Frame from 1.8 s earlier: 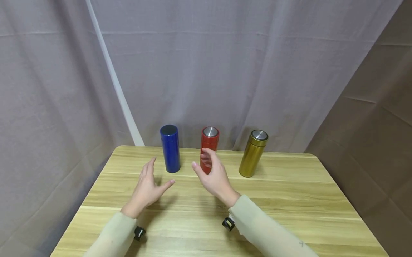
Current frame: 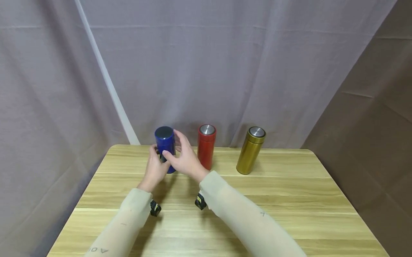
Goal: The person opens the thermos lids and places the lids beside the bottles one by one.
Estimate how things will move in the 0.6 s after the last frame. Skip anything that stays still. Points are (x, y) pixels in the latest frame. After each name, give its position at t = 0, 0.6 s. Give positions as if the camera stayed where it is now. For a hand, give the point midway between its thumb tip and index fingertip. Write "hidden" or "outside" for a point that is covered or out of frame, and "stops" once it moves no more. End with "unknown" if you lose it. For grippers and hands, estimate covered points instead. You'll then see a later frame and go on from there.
blue thermos bottle: (167, 153) (173, 164)
blue thermos lid: (164, 135) (176, 145)
left hand: (173, 150) (180, 159)
right hand: (176, 141) (189, 146)

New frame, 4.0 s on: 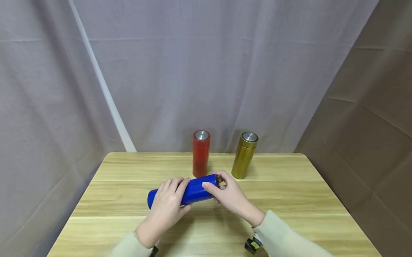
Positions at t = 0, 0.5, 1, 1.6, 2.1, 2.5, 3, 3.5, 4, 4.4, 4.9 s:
blue thermos bottle: (183, 193) (187, 195) (189, 202) (181, 193) (180, 194) (183, 197) (179, 193) stops
blue thermos lid: (212, 184) (215, 185) (215, 192) (210, 190) (210, 191) (208, 196) (211, 192) stops
left hand: (198, 191) (200, 192) (203, 200) (195, 192) stops
right hand: (213, 180) (214, 182) (213, 191) (215, 188) (214, 189) (213, 195) (216, 186) (213, 193) (216, 186) (216, 188) (215, 192)

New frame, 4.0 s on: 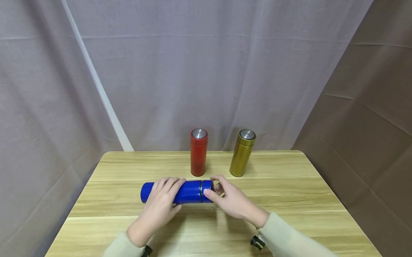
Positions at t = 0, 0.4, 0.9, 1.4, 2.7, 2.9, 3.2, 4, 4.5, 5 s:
blue thermos bottle: (176, 192) (177, 193) (177, 193) (177, 194) (173, 189) (171, 186) (168, 173) (163, 163) stops
blue thermos lid: (207, 191) (207, 190) (206, 190) (207, 191) (208, 190) (208, 189) (204, 188) (176, 196) (176, 201) (175, 201)
left hand: (191, 191) (192, 190) (191, 191) (191, 191) (186, 188) (182, 184) (176, 173) (169, 157) stops
right hand: (214, 185) (214, 187) (213, 191) (212, 190) (209, 187) (209, 186) (207, 186) (181, 195) (181, 202) (181, 203)

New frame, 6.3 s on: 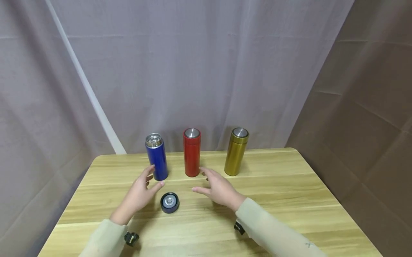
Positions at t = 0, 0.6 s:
left hand: (167, 172) (189, 165)
right hand: (202, 177) (211, 151)

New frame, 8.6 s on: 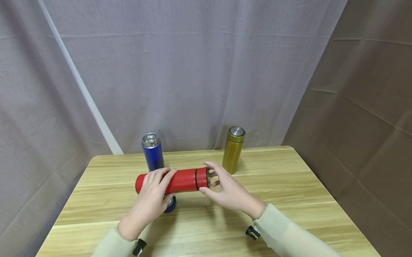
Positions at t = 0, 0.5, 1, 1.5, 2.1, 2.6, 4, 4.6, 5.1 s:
red thermos bottle: (170, 182) (170, 182) (170, 182) (171, 183) (171, 184) (172, 185) (182, 161) (186, 161) (186, 161)
red thermos lid: (203, 178) (203, 179) (202, 178) (203, 180) (205, 183) (206, 185) (207, 183) (197, 192) (197, 196)
right hand: (208, 175) (211, 175) (209, 176) (210, 175) (208, 179) (209, 184) (213, 181) (203, 188) (202, 195)

